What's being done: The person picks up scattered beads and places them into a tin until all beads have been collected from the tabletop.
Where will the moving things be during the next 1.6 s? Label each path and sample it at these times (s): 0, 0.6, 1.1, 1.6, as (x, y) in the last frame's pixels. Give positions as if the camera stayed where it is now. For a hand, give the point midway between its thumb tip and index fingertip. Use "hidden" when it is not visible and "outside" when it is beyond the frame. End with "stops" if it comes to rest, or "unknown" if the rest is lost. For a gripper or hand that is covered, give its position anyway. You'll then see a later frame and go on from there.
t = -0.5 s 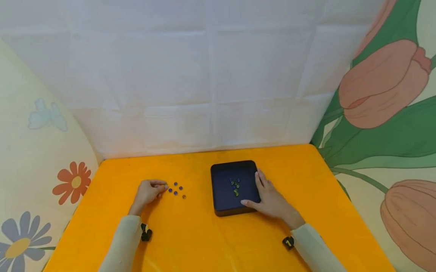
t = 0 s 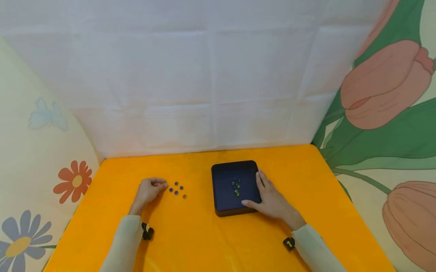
clear glass bead: (167, 184) (168, 174) (182, 164) (199, 157)
left hand: (160, 183) (162, 172) (176, 165) (193, 157)

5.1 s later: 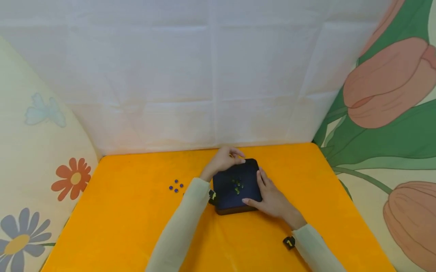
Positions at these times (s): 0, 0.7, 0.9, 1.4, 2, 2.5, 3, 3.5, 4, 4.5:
blue glass bead: (171, 187) (171, 187) (171, 187) (171, 187) (171, 187) (171, 187) (171, 187) (170, 187) (169, 184) (169, 176)
left hand: (237, 159) (205, 169) (192, 172) (166, 176) (160, 184) (163, 188) (164, 187) (165, 188) (164, 186) (164, 178)

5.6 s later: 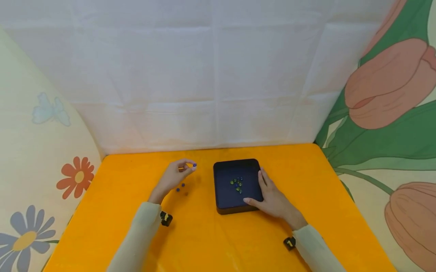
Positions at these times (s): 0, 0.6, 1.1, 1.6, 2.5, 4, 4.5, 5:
blue glass bead: (195, 165) (210, 160) (221, 160) (232, 157) (242, 155) hidden hidden hidden
left hand: (189, 166) (204, 162) (216, 161) (227, 160) (236, 158) (245, 161) (242, 158) (233, 156)

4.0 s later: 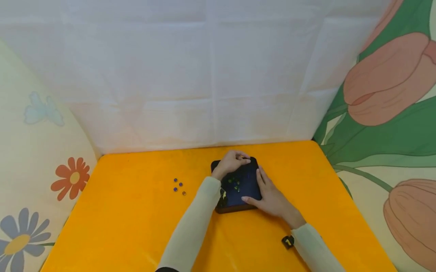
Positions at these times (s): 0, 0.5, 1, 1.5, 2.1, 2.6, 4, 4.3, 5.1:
left hand: (243, 160) (240, 156) (231, 155) (210, 162) (181, 178) (170, 188) stops

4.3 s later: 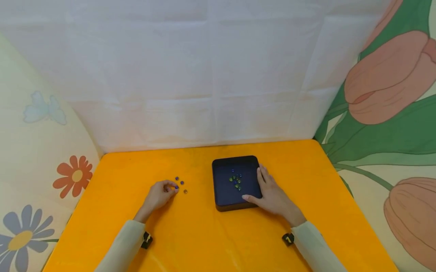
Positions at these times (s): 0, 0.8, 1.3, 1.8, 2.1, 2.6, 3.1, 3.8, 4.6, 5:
blue glass bead: (176, 187) (178, 185) (184, 179) (195, 171) (201, 169) (212, 164) (219, 159) (231, 155) (243, 153) (247, 158)
left hand: (170, 189) (171, 187) (178, 180) (189, 173) (196, 170) (206, 165) (213, 161) (225, 157) (237, 156) (242, 160)

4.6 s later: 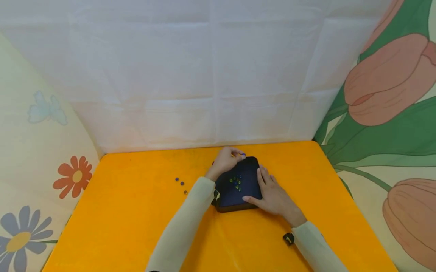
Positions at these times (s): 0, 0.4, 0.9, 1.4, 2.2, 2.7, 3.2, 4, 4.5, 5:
left hand: (238, 157) (242, 161) (242, 163) (243, 160) (223, 161) (197, 165) (176, 171) (169, 181) stops

